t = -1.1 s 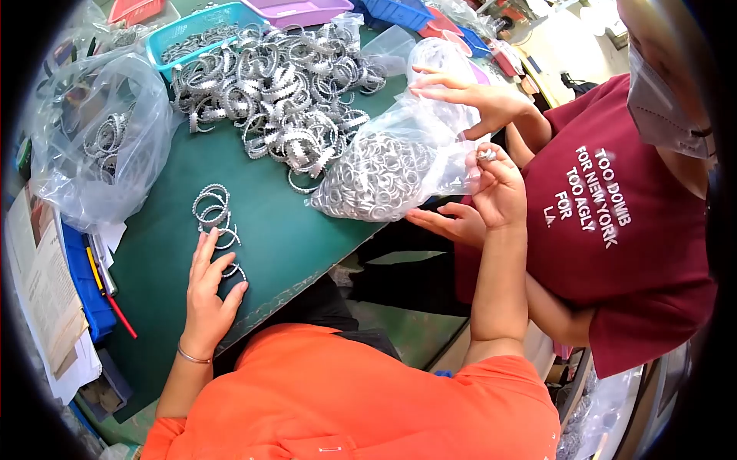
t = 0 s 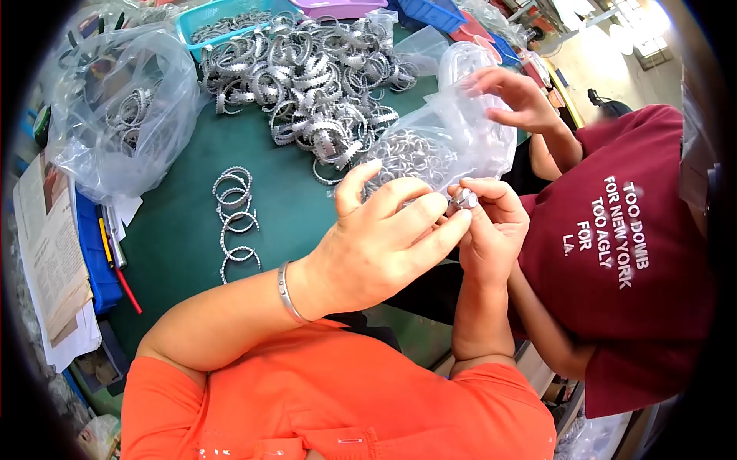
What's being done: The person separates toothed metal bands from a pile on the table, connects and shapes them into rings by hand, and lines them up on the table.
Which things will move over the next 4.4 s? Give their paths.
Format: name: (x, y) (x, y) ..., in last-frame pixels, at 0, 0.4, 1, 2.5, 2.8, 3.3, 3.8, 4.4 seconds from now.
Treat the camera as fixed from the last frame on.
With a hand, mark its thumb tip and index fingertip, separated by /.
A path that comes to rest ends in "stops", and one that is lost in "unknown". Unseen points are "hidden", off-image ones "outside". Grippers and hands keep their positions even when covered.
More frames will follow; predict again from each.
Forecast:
tangled clump of toothed metal bands: (335, 140) (335, 140) (335, 140) (335, 140) (327, 135) (342, 117) (300, 78) (269, 149)
left hand: (429, 238)/(461, 215) (405, 228)/(435, 203) (292, 422)/(280, 427) (273, 316)/(257, 293) (247, 270)/(235, 231) (232, 251)/(221, 236) (231, 250)/(219, 231) (230, 247)/(200, 207)
right hand: (465, 195)/(467, 181) (472, 197)/(478, 185) (456, 197)/(476, 163) (321, 164)/(351, 99) (336, 155)/(340, 112) (369, 100)/(362, 85) (305, 57)/(310, 39) (339, 93)/(340, 82)

